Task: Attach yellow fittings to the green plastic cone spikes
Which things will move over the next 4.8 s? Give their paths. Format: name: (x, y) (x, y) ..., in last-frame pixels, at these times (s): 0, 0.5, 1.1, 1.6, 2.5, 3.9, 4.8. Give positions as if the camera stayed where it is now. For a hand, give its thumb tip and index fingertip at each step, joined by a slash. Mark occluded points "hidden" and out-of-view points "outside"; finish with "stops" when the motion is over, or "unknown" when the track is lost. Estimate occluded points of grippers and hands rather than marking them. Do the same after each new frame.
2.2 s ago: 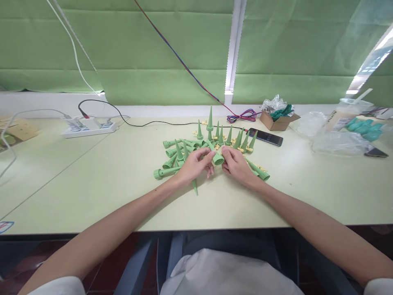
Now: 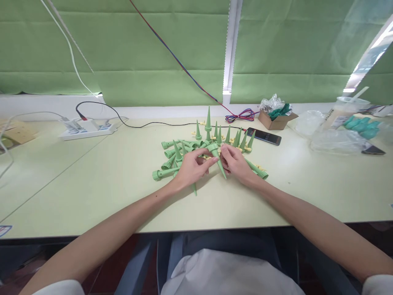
left hand: (220, 159)/(213, 162) (218, 160)/(212, 154) (215, 159)/(216, 152) (214, 145)/(214, 164) (221, 163)/(213, 156) (220, 155)/(215, 167) (218, 162)/(214, 155)
right hand: (220, 144)/(226, 158) (222, 144)/(226, 160) (222, 142)/(229, 161) (221, 145)/(224, 160) (220, 145)/(227, 161) (221, 145)/(225, 162) (221, 144)/(227, 167)

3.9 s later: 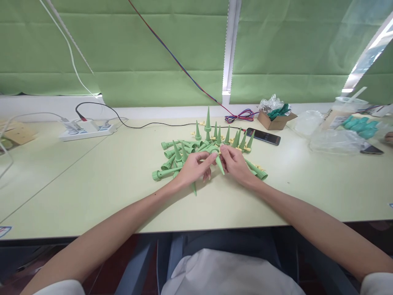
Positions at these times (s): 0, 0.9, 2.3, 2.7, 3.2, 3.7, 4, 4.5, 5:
green plastic cone spike: (218, 161) (215, 154) (214, 156) (213, 153) (215, 156) (216, 150) (217, 158) (218, 160) (216, 156)
left hand: (219, 155)/(214, 167) (218, 162)/(213, 155) (219, 154)/(212, 163) (220, 159)/(211, 160) (218, 162)/(215, 161) (215, 150)/(211, 162) (218, 151)/(214, 167) (220, 158)/(212, 165) (220, 163)/(212, 158)

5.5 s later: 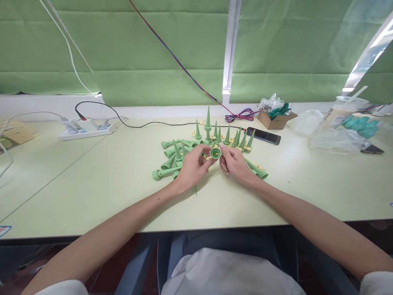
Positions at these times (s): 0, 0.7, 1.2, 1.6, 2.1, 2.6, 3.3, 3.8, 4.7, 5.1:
left hand: (216, 158)/(213, 155) (215, 150)/(218, 160) (220, 159)/(213, 161) (216, 162)/(218, 158) (215, 158)/(216, 161) (219, 159)/(212, 166) (223, 160)/(213, 166) (221, 159)/(214, 166) (218, 156)/(211, 164) (219, 157)/(210, 165)
right hand: (221, 143)/(226, 164) (219, 146)/(223, 162) (220, 146)/(225, 162) (218, 145)/(228, 171) (218, 144)/(229, 168) (217, 147)/(228, 166) stops

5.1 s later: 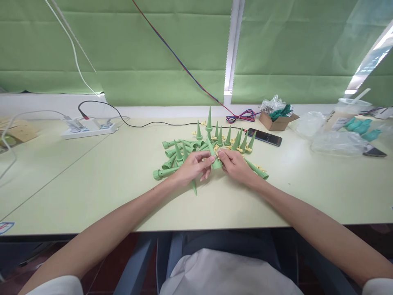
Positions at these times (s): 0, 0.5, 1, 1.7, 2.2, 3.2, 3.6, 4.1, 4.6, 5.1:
left hand: (220, 158)/(211, 166) (219, 161)/(211, 170) (216, 159)/(219, 159) (217, 157)/(215, 158) (220, 155)/(213, 161) (217, 155)/(212, 162) (217, 153)/(211, 162) (223, 163)/(214, 165) stops

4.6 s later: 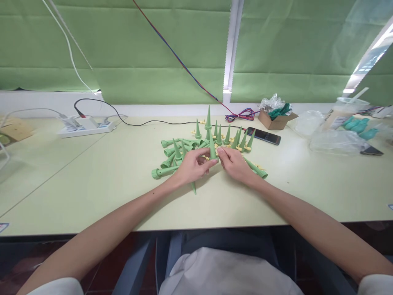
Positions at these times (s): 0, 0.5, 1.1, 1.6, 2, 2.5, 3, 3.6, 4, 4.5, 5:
left hand: (220, 161)/(210, 165) (218, 161)/(212, 164) (218, 163)/(206, 167) (222, 164)/(211, 169) (222, 164)/(214, 167) (218, 163)/(208, 166) (217, 163)/(210, 166) (222, 165)/(213, 169) (222, 164)/(212, 168) (217, 152)/(214, 161) (214, 150)/(211, 162)

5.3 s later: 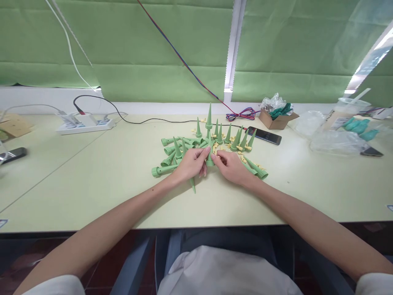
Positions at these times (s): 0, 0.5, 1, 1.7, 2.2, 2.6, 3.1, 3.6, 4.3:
small yellow fitting: (214, 154) (214, 160) (213, 161) (213, 162) (212, 163) (212, 164) (213, 161) stops
left hand: (213, 148)/(207, 164) (215, 147)/(208, 166) (213, 149)/(209, 168) (216, 149)/(209, 169) (214, 149)/(209, 169) (216, 149)/(209, 169) (216, 149)/(210, 165) (218, 151)/(213, 163) (214, 156)/(213, 147)
right hand: (212, 155)/(225, 164) (210, 161)/(221, 167) (211, 163)/(216, 170) (210, 163)/(216, 170) (211, 164)/(216, 170) (210, 164)/(216, 171) (207, 163)/(221, 172) (209, 163)/(220, 173) (217, 156)/(224, 164)

